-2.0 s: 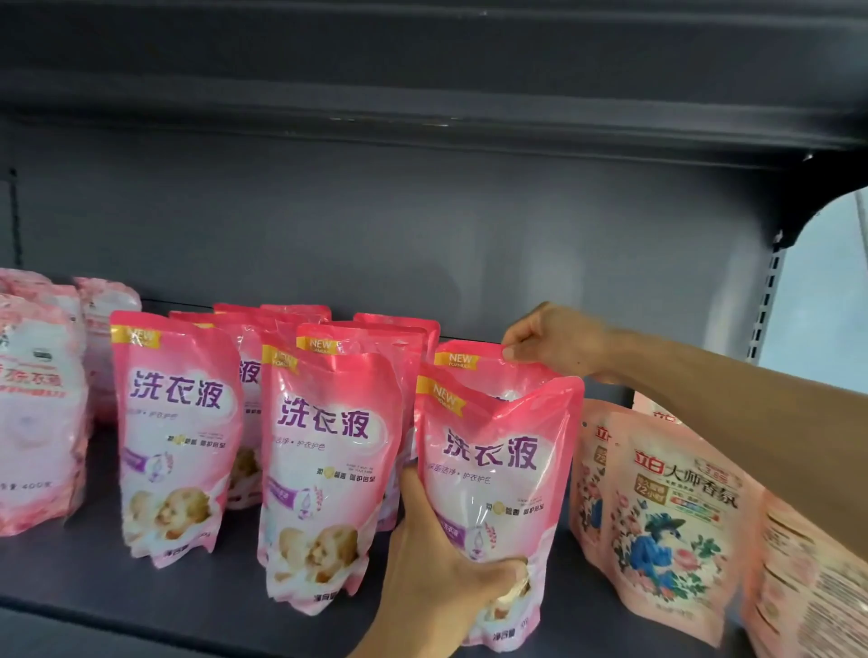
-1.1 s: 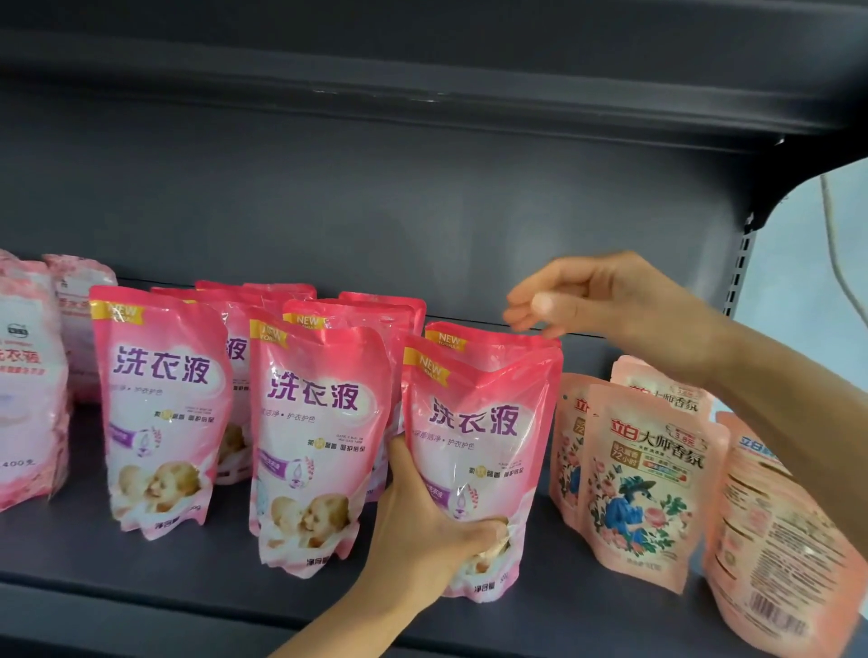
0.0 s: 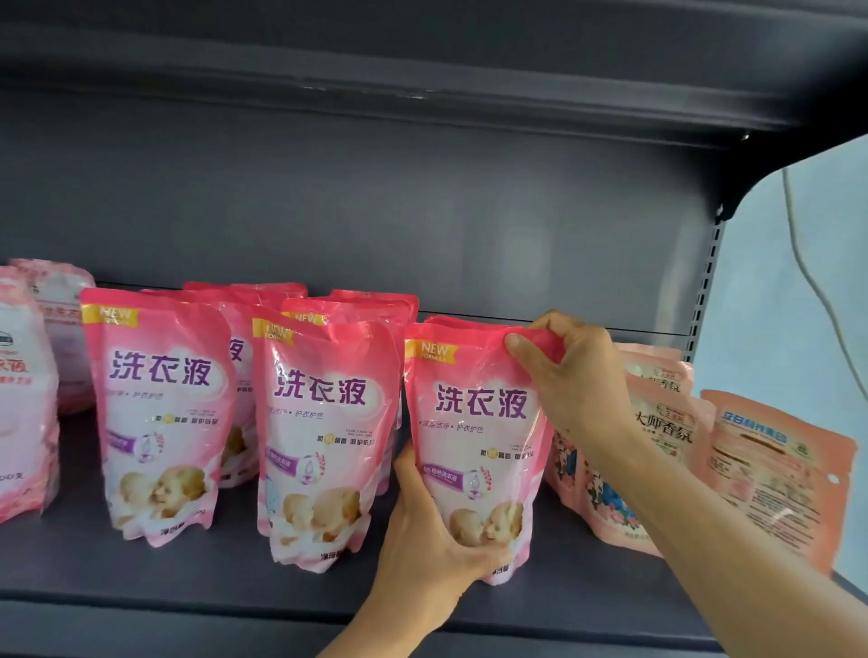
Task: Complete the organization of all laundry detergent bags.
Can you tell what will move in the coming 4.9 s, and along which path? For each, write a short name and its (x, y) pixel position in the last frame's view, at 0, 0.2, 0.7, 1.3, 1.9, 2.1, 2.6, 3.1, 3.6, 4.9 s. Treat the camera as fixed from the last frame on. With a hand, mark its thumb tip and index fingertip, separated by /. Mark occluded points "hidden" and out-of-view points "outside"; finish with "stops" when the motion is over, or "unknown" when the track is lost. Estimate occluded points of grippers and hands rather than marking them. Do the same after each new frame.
peach floral detergent pouch: (651, 461) (651, 461) (651, 461) (651, 461) (639, 462) (636, 461) (639, 462) (628, 479) (682, 511) (669, 488)
peach floral detergent pouch: (564, 461) (564, 461) (564, 461) (564, 461) (601, 419) (604, 398) (607, 404) (577, 431) (719, 407) (713, 412)
peach floral detergent pouch: (776, 482) (776, 482) (776, 482) (776, 482) (782, 500) (779, 491) (738, 478) (720, 469) (771, 495) (744, 456)
peach floral detergent pouch: (658, 374) (658, 374) (658, 374) (658, 374) (658, 374) (658, 374) (658, 374) (658, 374) (658, 374) (628, 386)
left hand: (510, 557)/(439, 434) (517, 558)/(434, 435) (470, 600)/(417, 477) (504, 605)/(480, 490) (678, 527)/(572, 407) (703, 534)/(590, 411) (718, 462)/(545, 391) (650, 503)/(596, 448) (766, 535)/(680, 472) (628, 334)/(627, 323)
right hand: (509, 330)/(512, 347) (510, 339)/(513, 334) (501, 514)/(531, 451) (602, 549)/(646, 486) (767, 510)/(760, 488) (770, 499)/(755, 477) (722, 520)/(720, 475) (689, 538)/(693, 483) (757, 533)/(742, 496) (634, 360)/(630, 365)

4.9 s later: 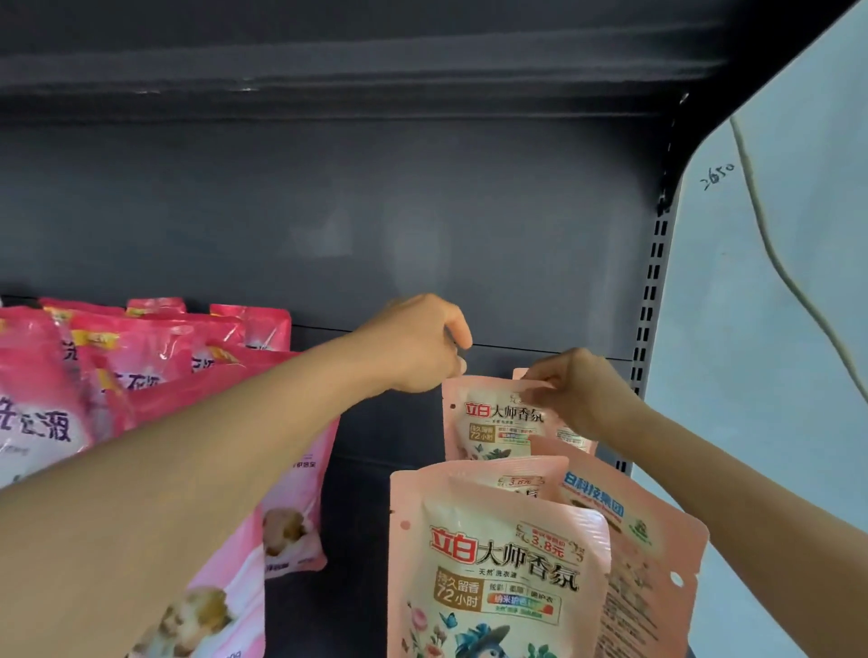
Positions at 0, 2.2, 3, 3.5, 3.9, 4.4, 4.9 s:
peach floral detergent pouch: (499, 597) (499, 597) (499, 597) (499, 597) (499, 597) (499, 597) (490, 613)
peach floral detergent pouch: (644, 563) (644, 563) (644, 563) (644, 563) (644, 563) (644, 563) (635, 597)
peach floral detergent pouch: (495, 427) (444, 442) (458, 435) (479, 433) (477, 432) (469, 429) (469, 429)
peach floral detergent pouch: (572, 431) (515, 422) (507, 413) (488, 375) stops
left hand: (465, 362)/(475, 347) (409, 384)/(416, 388) (421, 371)/(429, 376) (431, 378)/(450, 386) (427, 388)/(451, 384) (444, 371)/(451, 335) (500, 500)/(504, 455)
right hand: (519, 393)/(509, 399) (513, 390)/(511, 393) (504, 371)/(490, 371) (531, 371)/(512, 372) (509, 387)/(514, 397) (516, 378)/(509, 363) (561, 497)/(554, 460)

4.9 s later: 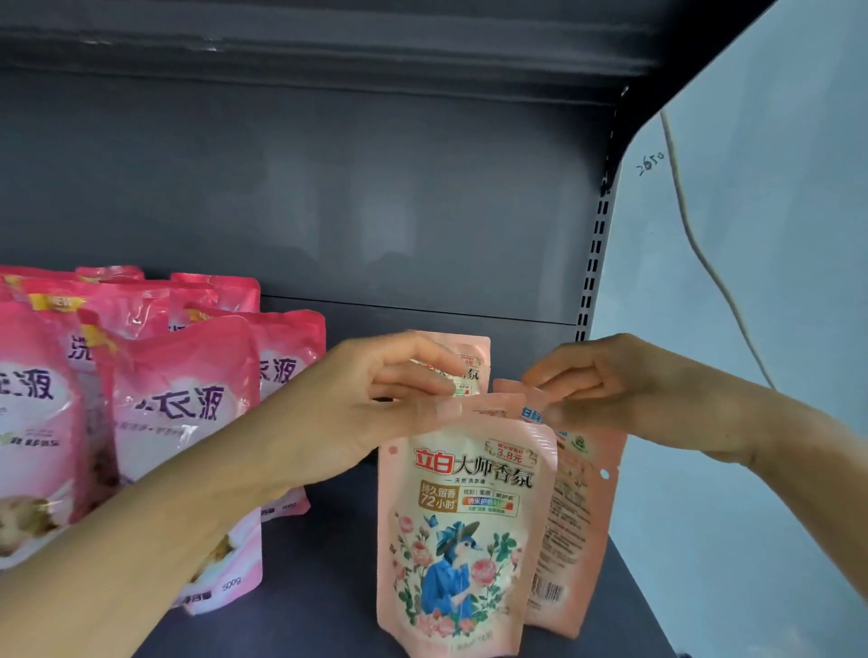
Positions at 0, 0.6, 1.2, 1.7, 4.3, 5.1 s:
peach floral detergent pouch: (461, 529) (438, 520) (396, 498) (395, 494) (410, 499) (424, 483)
peach floral detergent pouch: (488, 404) (478, 399) (422, 387) (423, 383) stops
peach floral detergent pouch: (576, 509) (555, 496) (541, 498) (545, 485) (572, 487) (572, 487)
left hand: (476, 415)/(477, 386) (414, 406)/(426, 427) (385, 434)/(380, 388) (404, 589)/(339, 488) (394, 559)/(343, 462) (411, 570)/(385, 497)
right hand: (522, 417)/(515, 395) (566, 423)/(548, 405) (539, 440)/(543, 383) (576, 493)/(560, 498) (453, 343)/(447, 334) (431, 394)/(430, 414)

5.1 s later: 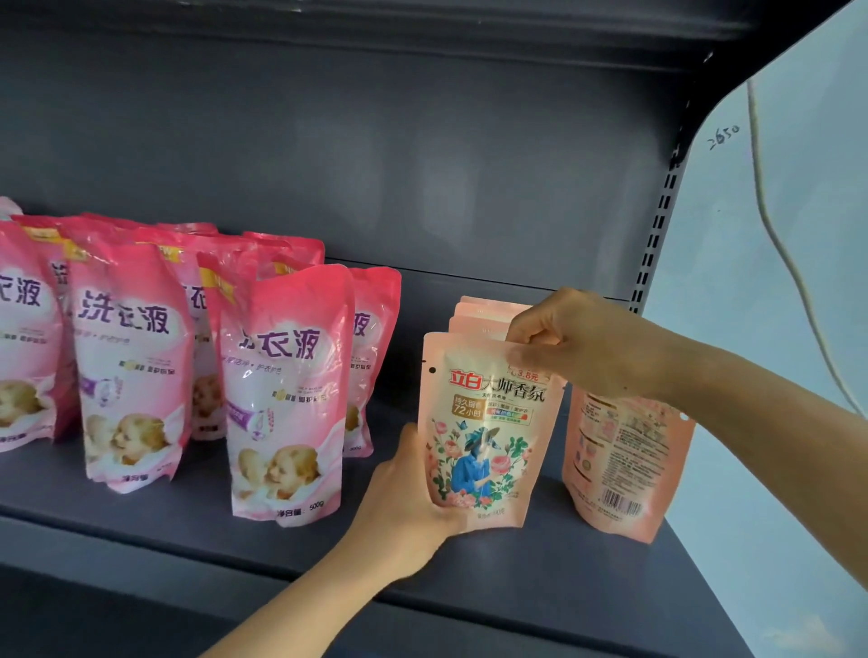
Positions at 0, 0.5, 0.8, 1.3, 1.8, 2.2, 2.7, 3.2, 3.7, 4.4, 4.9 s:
peach floral detergent pouch: (486, 434) (498, 422) (501, 423) (497, 420) (506, 343) stops
peach floral detergent pouch: (624, 454) (624, 454) (624, 454) (625, 439) (622, 484) (597, 462) (497, 457) (495, 455) (495, 456) (493, 457) (474, 453)
left hand: (472, 509)/(448, 444) (487, 497)/(461, 437) (487, 494)/(463, 433) (494, 495)/(457, 427) (624, 621)/(558, 480) (617, 563)/(581, 493) (475, 534)/(495, 483) (479, 553)/(459, 466) (466, 547)/(453, 467) (430, 501)/(417, 457) (288, 494)/(219, 401)
right hand: (504, 349)/(500, 369) (523, 338)/(515, 357) (560, 316)/(550, 313) (672, 404)/(674, 424) (673, 437)/(653, 443) (684, 462)/(673, 448) (519, 531)/(535, 500) (523, 533)/(525, 526) (510, 532)/(519, 516) (519, 519)/(552, 481) (348, 469)/(387, 379)

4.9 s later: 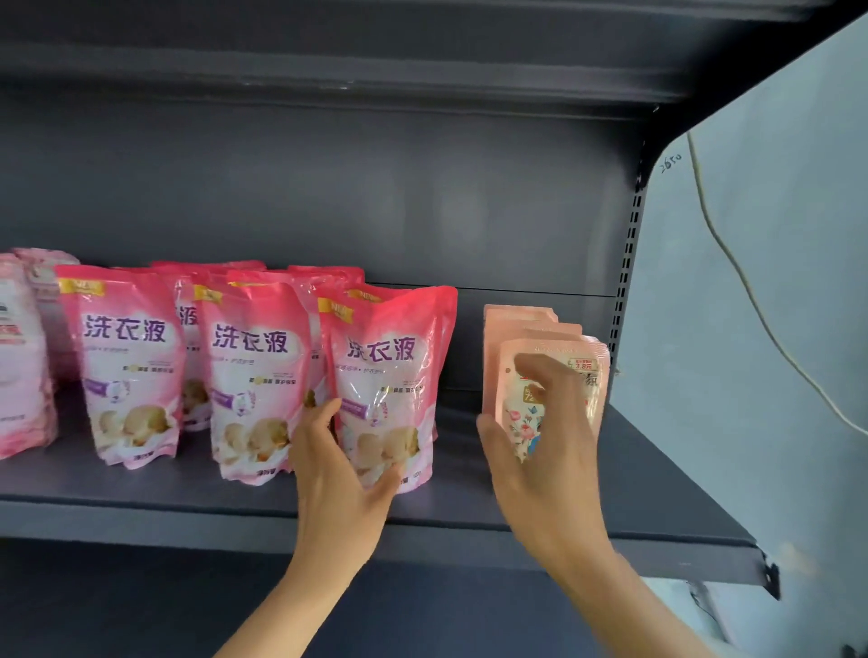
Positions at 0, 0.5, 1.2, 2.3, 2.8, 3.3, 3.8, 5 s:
peach floral detergent pouch: (549, 404) (549, 404) (549, 404) (545, 415) (544, 417) stops
left hand: (403, 464)/(342, 399) (414, 467)/(353, 400) (419, 473)/(354, 399) (422, 483)/(348, 394) (473, 482)/(450, 409) (514, 480)/(475, 408) (553, 490)/(501, 417) (534, 482)/(477, 406)
right hand: (484, 420)/(509, 357) (406, 297)/(423, 316) (424, 301)/(436, 303) (521, 479)/(576, 446) (547, 476)/(568, 444) (603, 446)/(596, 408) (560, 333)/(540, 334) (577, 353)/(568, 305)

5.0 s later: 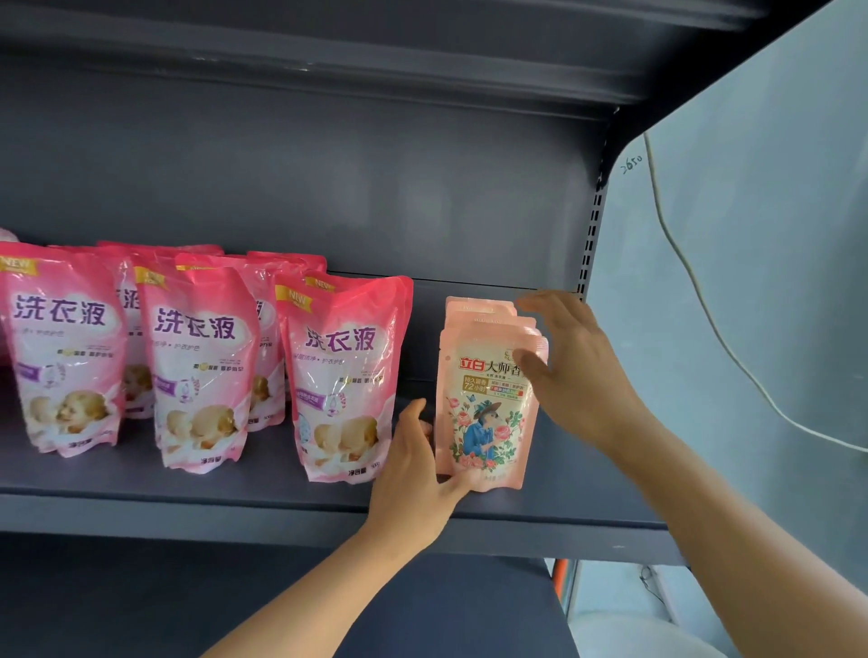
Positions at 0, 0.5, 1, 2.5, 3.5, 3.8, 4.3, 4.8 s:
pink baby detergent pouch: (201, 366) (201, 366) (201, 366) (188, 358) (169, 357) stops
left hand: (480, 470)/(428, 395) (280, 509)/(282, 449) (70, 494)/(82, 421) (222, 447)/(178, 379) (357, 452)/(314, 374) (357, 457)/(315, 386) (348, 461)/(318, 380) (231, 412)/(187, 330)
right hand: (522, 345)/(516, 298) (369, 466)/(363, 413) (204, 404)/(224, 350) (234, 263)/(244, 278) (333, 284)/(353, 299) (348, 277)/(355, 292) (343, 277)/(352, 293) (250, 263)/(268, 238)

